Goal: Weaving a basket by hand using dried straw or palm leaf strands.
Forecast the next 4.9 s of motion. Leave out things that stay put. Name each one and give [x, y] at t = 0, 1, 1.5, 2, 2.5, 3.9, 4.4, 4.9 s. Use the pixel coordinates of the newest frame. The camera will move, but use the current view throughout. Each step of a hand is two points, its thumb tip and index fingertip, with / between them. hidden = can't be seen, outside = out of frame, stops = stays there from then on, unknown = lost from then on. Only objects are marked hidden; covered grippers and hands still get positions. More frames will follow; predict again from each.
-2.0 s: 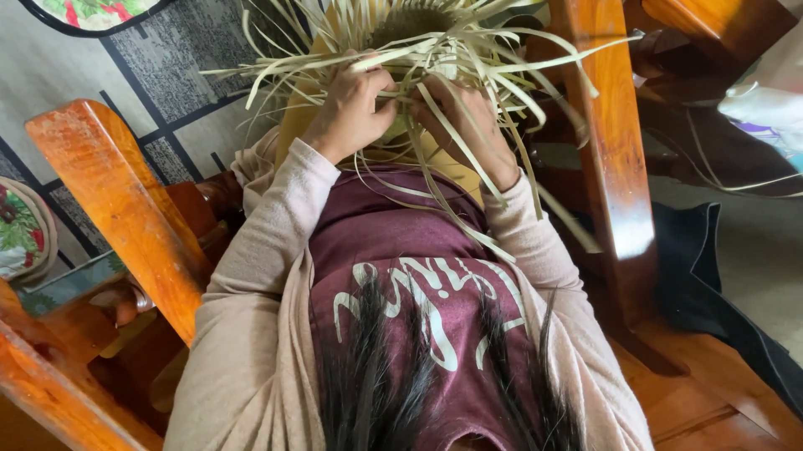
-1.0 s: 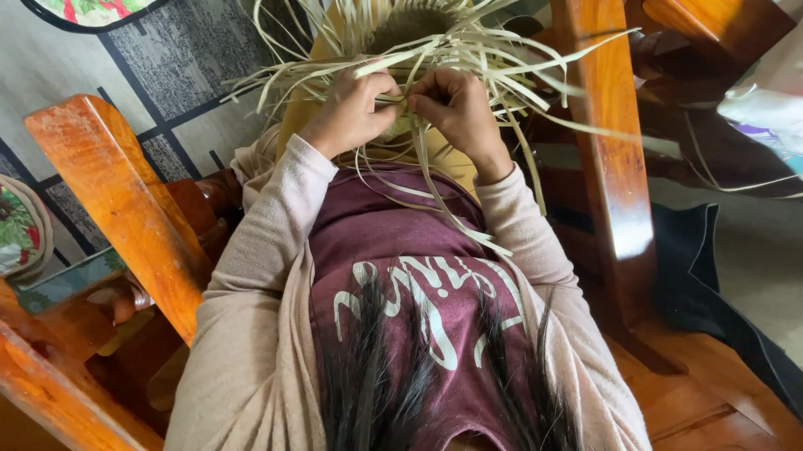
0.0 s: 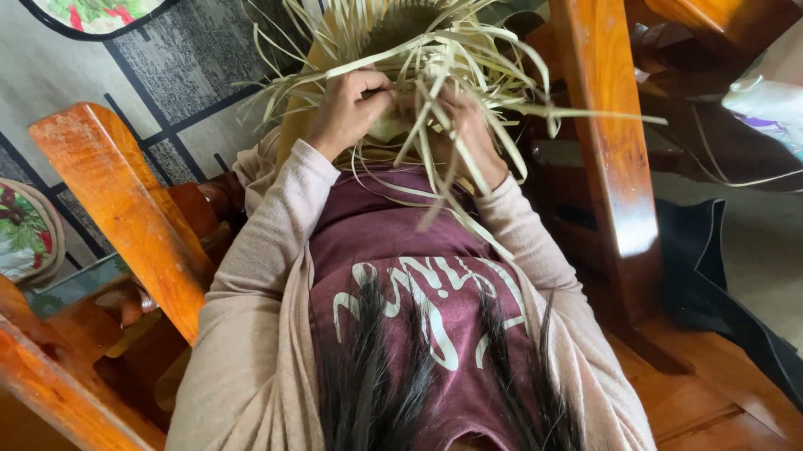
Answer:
left hand: [397, 95]/[402, 98] [406, 104]/[401, 106] [402, 99]/[409, 95] [412, 98]/[411, 94] [422, 106]/[414, 96] [413, 91]/[399, 85] [415, 85]/[405, 86] [321, 30]/[320, 43]
right hand: [423, 121]/[412, 87] [417, 91]/[416, 82] [419, 96]/[416, 80] [422, 98]/[421, 89] [427, 102]/[428, 92] [425, 102]/[415, 94] [426, 93]/[427, 92] [415, 106]/[405, 85]

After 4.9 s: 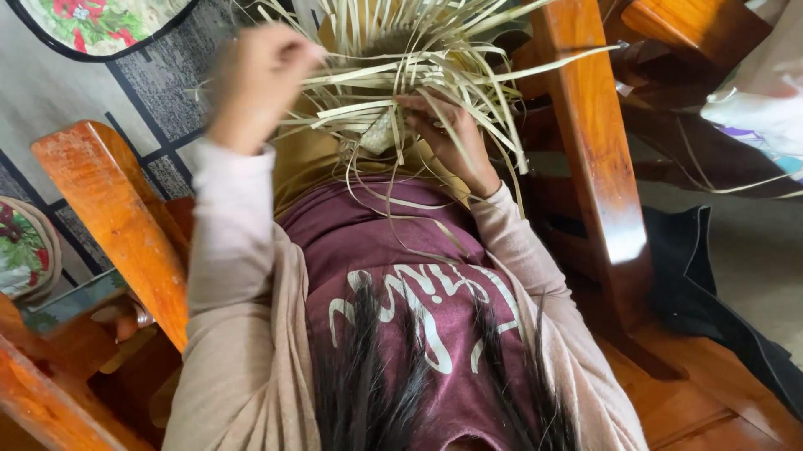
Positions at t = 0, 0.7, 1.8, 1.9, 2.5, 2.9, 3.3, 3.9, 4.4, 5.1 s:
left hand: [319, 50]/[318, 62] [386, 96]/[386, 104] [387, 118]/[394, 110] [385, 116]/[391, 109] [385, 116]/[388, 114] [391, 112]/[391, 114] [394, 121]/[397, 114] [399, 125]/[390, 135] [397, 106]/[392, 112] [402, 114]/[400, 121]
right hand: [409, 121]/[399, 101] [424, 141]/[403, 138] [403, 119]/[398, 120] [403, 117]/[395, 120] [412, 99]/[420, 89] [414, 114]/[424, 102] [408, 125]/[407, 120] [414, 110]/[417, 119] [426, 121]/[423, 107] [449, 137]/[409, 115]

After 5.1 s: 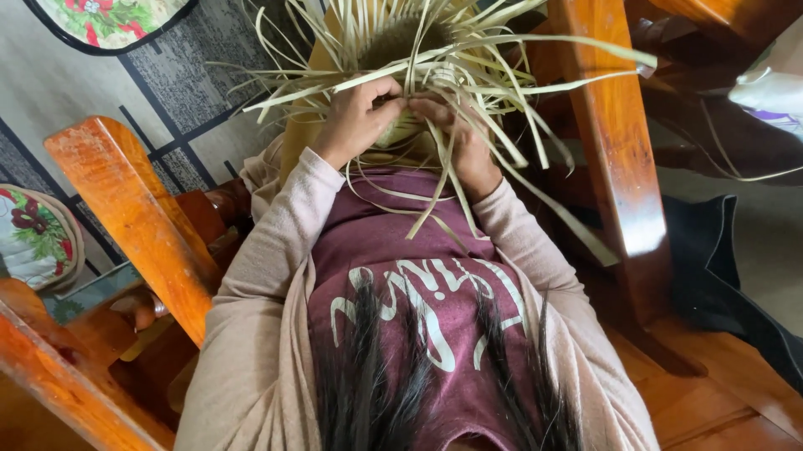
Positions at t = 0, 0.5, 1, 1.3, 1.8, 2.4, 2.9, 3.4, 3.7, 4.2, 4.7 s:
partly woven palm leaf basket: [401, 65] [402, 64] [400, 68] [406, 68] [407, 68] [408, 60] [409, 65] [412, 70] [415, 55] [411, 66] [410, 62]
left hand: [405, 104]/[402, 112] [405, 107]/[405, 114] [406, 101]/[404, 107] [411, 112]/[404, 107] [409, 107]/[410, 112] [414, 104]/[413, 102] [419, 101]/[417, 108] [421, 109]/[415, 108] [416, 88]/[398, 106] [425, 103]/[406, 94] [420, 99]/[415, 100]
right hand: [451, 128]/[411, 106] [410, 103]/[413, 97] [433, 127]/[411, 105] [459, 105]/[417, 97] [425, 103]/[421, 89] [423, 115]/[427, 97] [435, 93]/[429, 84] [431, 86]/[431, 81] [418, 121]/[413, 119] [435, 95]/[437, 84] [432, 96]/[427, 89]

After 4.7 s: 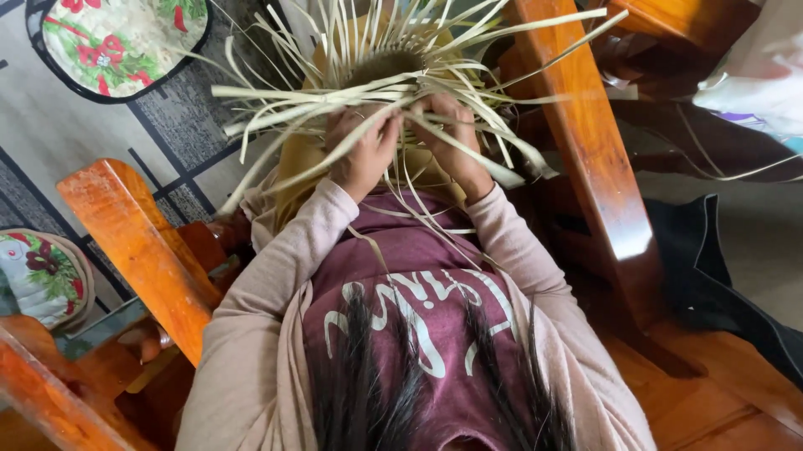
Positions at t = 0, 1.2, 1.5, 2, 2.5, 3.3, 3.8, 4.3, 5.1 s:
partly woven palm leaf basket: [386, 90] [392, 97] [388, 93] [386, 107] [381, 101] [381, 96] [386, 95] stops
left hand: [399, 122]/[395, 124] [388, 130]/[374, 122] [383, 125]/[360, 117] [383, 133]/[376, 138] [385, 134]/[374, 142] [387, 136]/[383, 143] [391, 135]/[382, 141] [394, 141]/[389, 139] [394, 131]/[385, 143]
right hand: [408, 119]/[403, 113] [399, 138]/[388, 123] [398, 137]/[393, 126] [383, 163]/[383, 148] [376, 181]/[381, 162] [400, 140]/[387, 136] [399, 130]/[405, 132] [403, 131]/[406, 143] [399, 129]/[405, 129]

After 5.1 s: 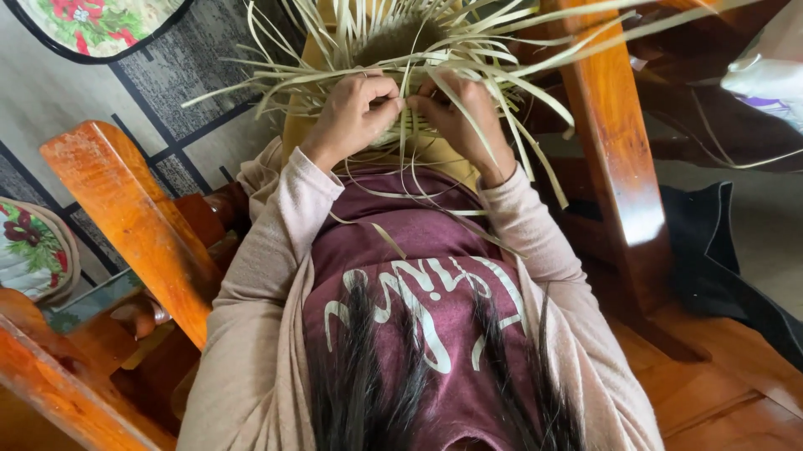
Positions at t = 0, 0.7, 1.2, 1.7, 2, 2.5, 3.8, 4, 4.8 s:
left hand: [405, 103]/[395, 117] [402, 93]/[402, 104] [412, 100]/[394, 120] [408, 100]/[397, 116] [411, 110]/[407, 119] [403, 110]/[391, 127] [394, 110]/[384, 120] [395, 113]/[389, 122] [401, 119]/[383, 127]
right hand: [412, 101]/[419, 102] [433, 139]/[422, 118] [409, 123]/[403, 99] [417, 95]/[419, 90] [419, 95]/[415, 99] [405, 101]/[413, 88] [439, 115]/[414, 110] [412, 96]/[402, 92] [397, 102]/[411, 105]

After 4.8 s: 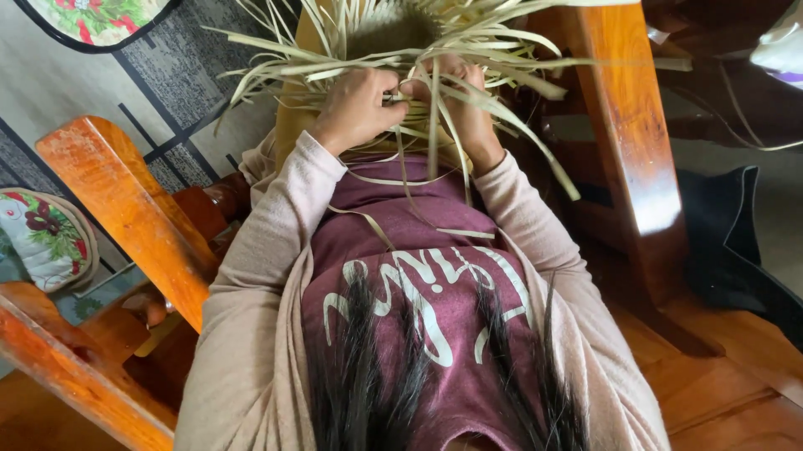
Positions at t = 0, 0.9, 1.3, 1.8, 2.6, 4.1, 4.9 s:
left hand: [405, 104]/[387, 113] [399, 87]/[388, 105] [407, 88]/[396, 97] [411, 72]/[411, 70] [412, 81]/[421, 63] [352, 61]/[370, 78] [382, 83]/[365, 82]
right hand: [401, 87]/[415, 90] [438, 111]/[406, 93] [411, 73]/[412, 58] [431, 95]/[445, 62] [450, 67]/[418, 58] [408, 107]/[398, 102] [438, 82]/[440, 80]

